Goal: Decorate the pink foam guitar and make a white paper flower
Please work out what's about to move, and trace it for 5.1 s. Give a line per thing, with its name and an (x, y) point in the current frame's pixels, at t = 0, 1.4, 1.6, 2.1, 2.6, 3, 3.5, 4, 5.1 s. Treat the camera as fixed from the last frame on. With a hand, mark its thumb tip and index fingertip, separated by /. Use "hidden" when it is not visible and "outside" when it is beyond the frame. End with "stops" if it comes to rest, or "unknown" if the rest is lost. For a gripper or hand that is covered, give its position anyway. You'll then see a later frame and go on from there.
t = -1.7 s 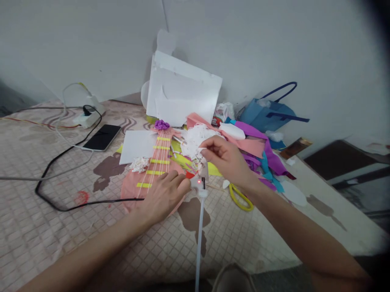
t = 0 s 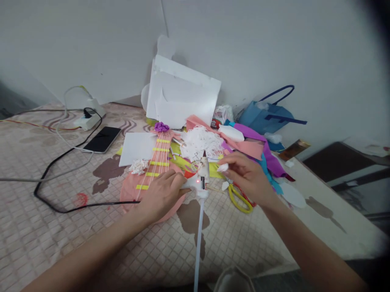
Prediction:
white hot glue gun: (202, 178) (203, 189) (201, 184) (197, 170) (169, 146) (165, 149) stops
small white tissue wad: (223, 168) hidden hidden (219, 160) (201, 146) (187, 148) (178, 147) (175, 147) (176, 150)
left hand: (188, 188)/(181, 186) (192, 192)/(185, 192) (190, 189)/(183, 189) (182, 180)/(177, 176) (166, 157)/(164, 163) (165, 157)/(163, 164) (168, 159)/(164, 166) (170, 161)/(163, 167) (171, 159)/(166, 169)
right hand: (223, 169)/(220, 164) (205, 178)/(197, 186) (206, 169)/(201, 175) (221, 162)/(223, 159) (206, 147)/(209, 145) (192, 149)/(191, 144) (184, 152)/(175, 152) (182, 154)/(174, 159) (184, 157)/(174, 153)

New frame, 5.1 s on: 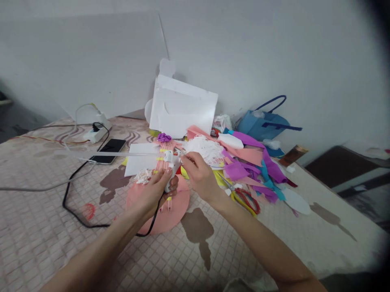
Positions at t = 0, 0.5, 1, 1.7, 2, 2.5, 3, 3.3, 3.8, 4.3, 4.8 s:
white hot glue gun: (170, 161) (166, 160) (168, 158) (173, 158) (174, 160) (169, 155) (172, 158) (172, 159) (166, 154) (119, 121) (126, 131)
small white tissue wad: (180, 160) (183, 166) (187, 172) (186, 164) (183, 157) (187, 162) (182, 158) (183, 159) (186, 161) (196, 172) (197, 174)
left hand: (175, 169)/(171, 178) (176, 169)/(169, 178) (172, 165)/(166, 174) (173, 167)/(168, 175) (173, 170)/(168, 175) (168, 167)/(164, 174) (172, 170)/(166, 175) (172, 170)/(166, 175) (167, 166)/(163, 173) (129, 133)/(121, 134) (130, 138)/(128, 136)
right hand: (187, 166)/(178, 163) (177, 168)/(177, 171) (188, 174)/(186, 177) (185, 164)/(183, 165) (184, 163)/(181, 166) (192, 162)/(188, 165) (183, 162)/(179, 164) (183, 162)/(180, 165) (193, 159)/(191, 163) (199, 171)/(200, 175) (198, 177)/(199, 181)

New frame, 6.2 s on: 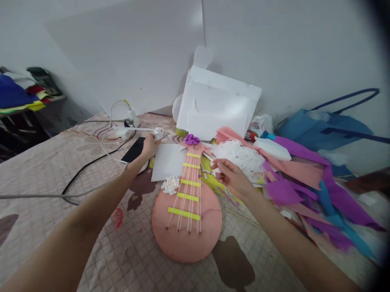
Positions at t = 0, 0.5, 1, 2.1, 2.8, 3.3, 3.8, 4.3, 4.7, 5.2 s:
small white tissue wad: (215, 170) (214, 179) (206, 178) (230, 178) (361, 197) outside hidden hidden hidden hidden
left hand: (160, 142)/(156, 139) (159, 156)/(154, 146) (209, 178)/(210, 178) (226, 178)/(228, 177) (277, 204)/(270, 192) (249, 223)/(251, 215) (228, 220)/(223, 223) (156, 188)/(150, 180) (158, 209)/(152, 193) (151, 204)/(149, 186)
right hand: (218, 165)/(216, 164) (216, 177)/(215, 176) (205, 176)/(205, 171) (235, 183)/(234, 176) (374, 194)/(354, 190) outside (317, 183)/(313, 190) (222, 210)/(222, 208) (217, 208)/(220, 207) (218, 203)/(218, 202)

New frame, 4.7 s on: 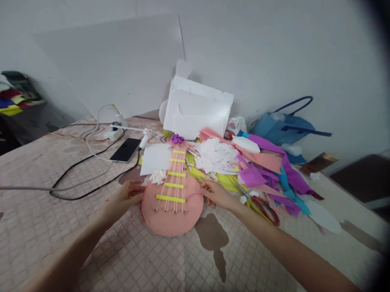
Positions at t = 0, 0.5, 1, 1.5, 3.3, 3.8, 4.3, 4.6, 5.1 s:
pink foam guitar: (174, 191) (170, 184) (168, 168) (169, 156) hidden hidden hidden (177, 130) (177, 130)
left hand: (146, 193)/(141, 184) (141, 189)/(138, 176) (141, 172)/(138, 164) (143, 168)/(142, 164) (145, 172)/(144, 179) (145, 173)/(145, 180) (146, 174)/(145, 178) (146, 174)/(146, 177) (177, 167)/(177, 167)
right hand: (198, 191)/(201, 191) (197, 185)/(198, 186) (193, 170)/(193, 172) (189, 160)/(190, 160) unknown

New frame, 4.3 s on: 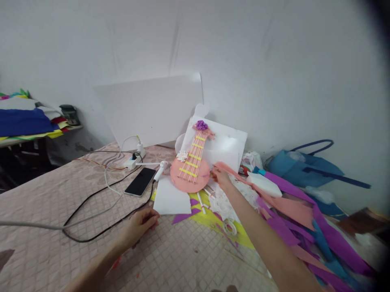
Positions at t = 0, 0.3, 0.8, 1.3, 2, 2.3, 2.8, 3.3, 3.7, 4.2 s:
left hand: (161, 218)/(159, 220) (161, 217)/(160, 219) (196, 216)/(195, 213) (220, 218)/(220, 226) (218, 226)/(215, 242) (221, 229)/(215, 241) (217, 224)/(212, 236) (220, 231)/(219, 229) (212, 232)/(212, 238) (217, 233)/(216, 234)

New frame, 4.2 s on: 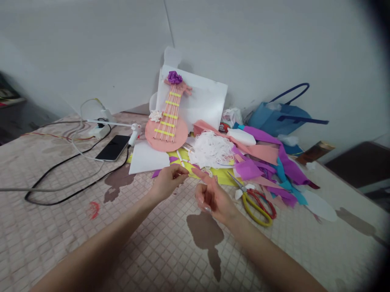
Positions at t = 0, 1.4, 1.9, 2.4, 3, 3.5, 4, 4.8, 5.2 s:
left hand: (188, 175)/(188, 177) (193, 179)/(195, 185) (192, 185)/(193, 188) (193, 185)/(197, 189) (192, 191)/(193, 197) (197, 188)/(197, 194) (195, 188)/(194, 192) (194, 186)/(198, 190) (194, 185)/(197, 189)
right hand: (216, 175)/(194, 170) (214, 177)/(202, 165) (205, 181)/(201, 167) (202, 182)/(199, 171) (199, 188)/(194, 177) (202, 182)/(197, 174) (202, 184)/(196, 177) (202, 186)/(198, 178) (201, 184)/(201, 177)

